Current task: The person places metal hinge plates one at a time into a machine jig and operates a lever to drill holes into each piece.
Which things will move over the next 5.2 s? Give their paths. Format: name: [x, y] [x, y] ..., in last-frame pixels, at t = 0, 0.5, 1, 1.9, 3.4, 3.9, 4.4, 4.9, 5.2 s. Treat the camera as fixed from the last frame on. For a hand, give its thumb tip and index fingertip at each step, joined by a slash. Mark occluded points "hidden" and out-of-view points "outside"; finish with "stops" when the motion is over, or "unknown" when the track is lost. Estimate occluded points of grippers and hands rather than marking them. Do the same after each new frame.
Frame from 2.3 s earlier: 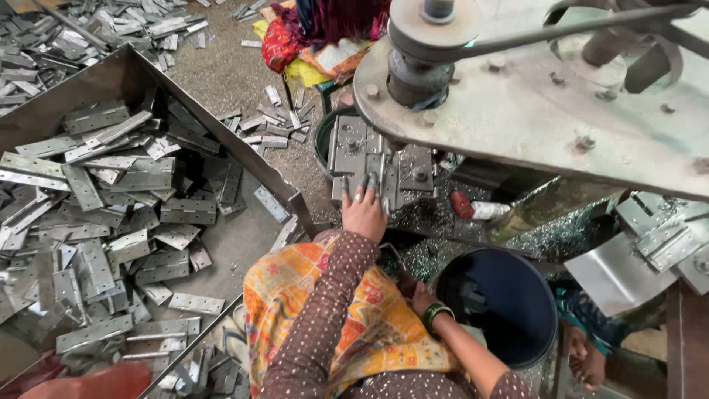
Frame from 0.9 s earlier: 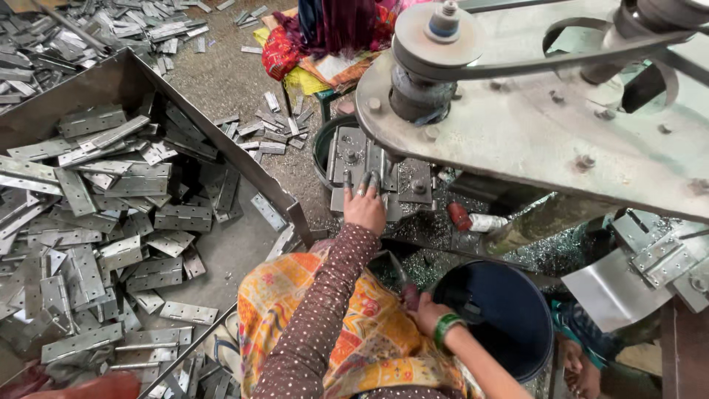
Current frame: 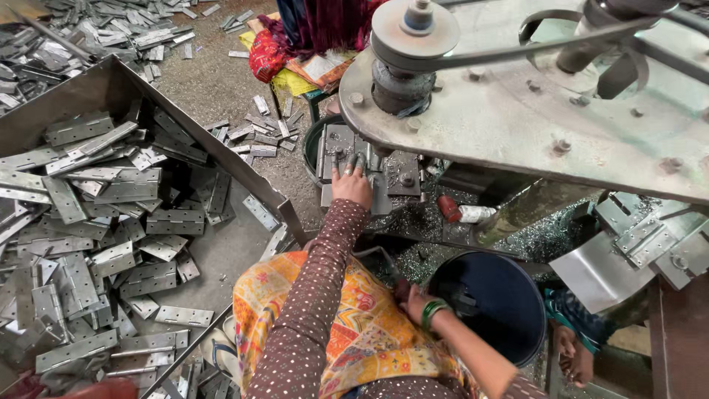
lever with red cloth-wrapped handle: [401, 289] [405, 283] [403, 284] [405, 284] [396, 291] [403, 291] [404, 285] [382, 299] [397, 283]
steel hinge plate: [364, 155] [364, 169] [390, 221] [369, 189] [367, 168] [364, 159] [352, 151] [250, 213] [189, 197]
left hand: [367, 183]/[363, 192] [366, 200]/[363, 199] [372, 233]/[374, 222] [378, 217]/[367, 204] [371, 199]/[368, 195] [370, 189]/[367, 189] [364, 188]/[359, 190] [268, 208]/[256, 201] [203, 197]/[194, 187]
right hand: [395, 300]/[412, 289] [402, 299]/[423, 293] [402, 296]/[421, 291] [404, 299]/[423, 292] [392, 302]/[407, 291] [405, 305]/[421, 293] [404, 302]/[421, 286] [338, 305]/[359, 280] [349, 282]/[368, 262]

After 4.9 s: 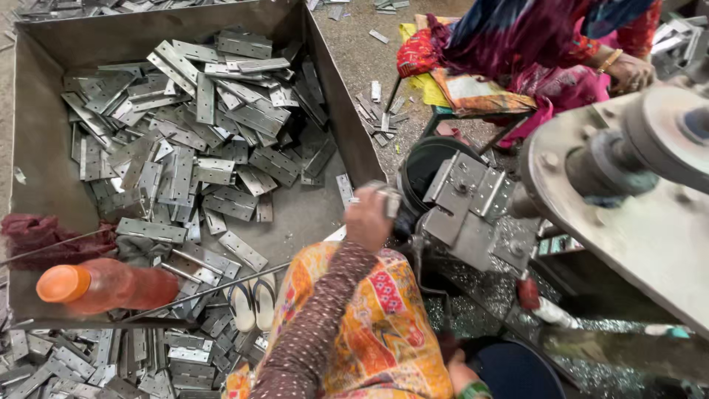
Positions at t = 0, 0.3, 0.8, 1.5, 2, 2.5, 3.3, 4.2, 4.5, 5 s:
lever with red cloth-wrapped handle: [448, 345] [465, 336] [471, 339] [471, 343] [473, 340] [470, 344] [471, 342] [470, 342] [469, 342] [460, 343]
steel hinge plate: [383, 203] [319, 153] [331, 177] stops
steel hinge plate: hidden hidden hidden [313, 187] [312, 193] [324, 197] [482, 242] [484, 234] [483, 240] [486, 230]
left hand: [394, 204]/[389, 192] [326, 158]/[323, 145] [319, 187]/[317, 182] [326, 201]/[304, 186] [325, 197]/[326, 188] [328, 211]/[321, 196] [449, 249]/[462, 237] [459, 259]/[475, 245] [467, 264]/[468, 239] [476, 262]/[472, 243]
right hand: [403, 324]/[431, 312] [417, 307]/[442, 298] [457, 353]/[481, 345] [461, 359]/[483, 359] [462, 355]/[487, 355] [462, 359]/[484, 356] [463, 361]/[486, 360] [464, 360]/[485, 359] [462, 359]/[484, 356] [462, 357]/[478, 357]

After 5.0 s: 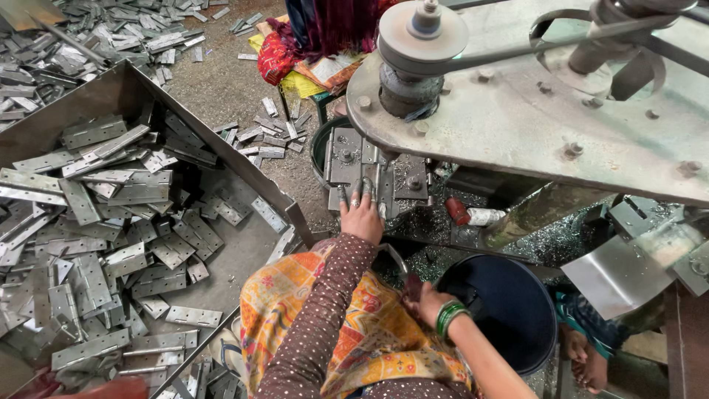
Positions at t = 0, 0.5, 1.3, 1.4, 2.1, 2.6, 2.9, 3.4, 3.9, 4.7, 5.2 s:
steel hinge plate: [376, 184] [377, 188] [377, 165] [377, 167] [373, 163] [380, 200] [391, 212] [367, 189] [380, 191] [375, 182] [375, 171]
left hand: [381, 215]/[372, 201] [380, 221]/[373, 212] [386, 194]/[378, 192] [385, 196]/[378, 194] [376, 188]/[375, 183] [384, 242]/[382, 231] [383, 230]/[384, 215] [366, 211]/[360, 192] [385, 219]/[374, 201] [381, 212]/[371, 197] [375, 193]/[373, 183]
right hand: [418, 298]/[433, 290] [420, 302]/[436, 296] [412, 299]/[425, 295] [405, 293]/[413, 289] [398, 309]/[415, 290] [414, 294]/[431, 292] [412, 296]/[428, 295] [416, 295]/[431, 292] [412, 303]/[428, 300] [400, 307]/[417, 297] [408, 305]/[424, 294]

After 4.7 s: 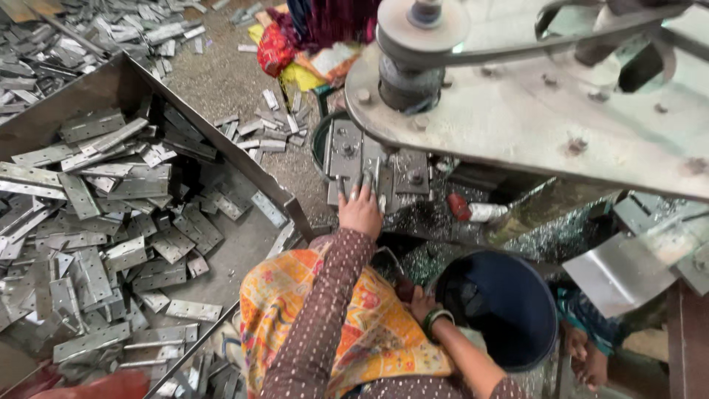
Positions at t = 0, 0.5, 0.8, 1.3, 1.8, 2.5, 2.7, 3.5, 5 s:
lever with red cloth-wrapped handle: [404, 288] [410, 288] [413, 283] [407, 290] [404, 292] [409, 288] [406, 287] [419, 280] [415, 282]
steel hinge plate: [376, 178] [376, 168] [377, 166] [376, 172] [373, 160] [367, 157] [348, 188] [189, 218] hidden
left hand: [381, 209]/[371, 194] [375, 190]/[373, 179] [379, 196]/[373, 192] [382, 202]/[374, 194] [380, 194]/[376, 194] [379, 190]/[375, 194] [361, 201]/[356, 189] [205, 222]/[191, 218] [385, 221]/[376, 215]
right hand: [400, 304]/[418, 294] [408, 302]/[424, 291] [410, 296]/[428, 288] [404, 303]/[420, 293] [400, 299]/[415, 290] [400, 297]/[403, 281] [399, 296]/[404, 284] [413, 260]/[415, 267] [412, 294]/[427, 284]

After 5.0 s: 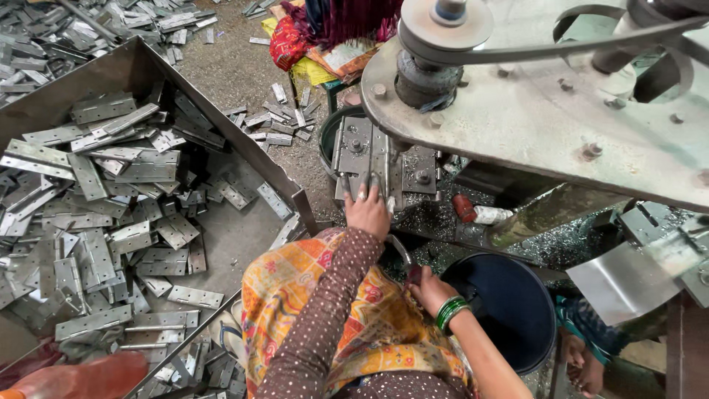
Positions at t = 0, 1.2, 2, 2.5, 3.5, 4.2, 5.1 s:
lever with red cloth-wrapped handle: [414, 274] [415, 272] [414, 280] [405, 285] [412, 272] stops
steel hinge plate: [380, 177] [385, 174] [384, 163] [382, 154] [385, 190] [358, 176] [385, 179]
left hand: [388, 211]/[379, 205] [381, 202]/[378, 194] [383, 199]/[382, 190] [384, 198]/[384, 196] [384, 239]/[388, 227] [377, 203]/[374, 194] [387, 214]/[381, 202]

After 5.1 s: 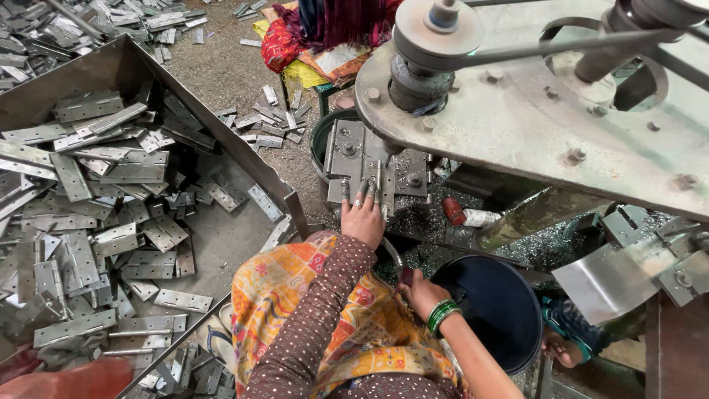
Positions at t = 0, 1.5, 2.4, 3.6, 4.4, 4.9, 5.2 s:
steel hinge plate: [378, 183] [377, 167] [378, 154] [152, 227] hidden hidden hidden
steel hinge plate: hidden hidden hidden hidden [209, 284] [386, 202] [386, 201]
left hand: [380, 217]/[374, 205] [379, 194]/[373, 184] [377, 197]/[374, 192] [183, 231]/[151, 217] [203, 303]/[163, 310] [378, 232]/[360, 213] [390, 232]/[384, 211]
right hand: [402, 285]/[418, 280] [394, 289]/[407, 278] [404, 287]/[414, 280] [402, 286]/[429, 270] [402, 288]/[428, 277] [407, 290]/[430, 284] [406, 293]/[429, 284]

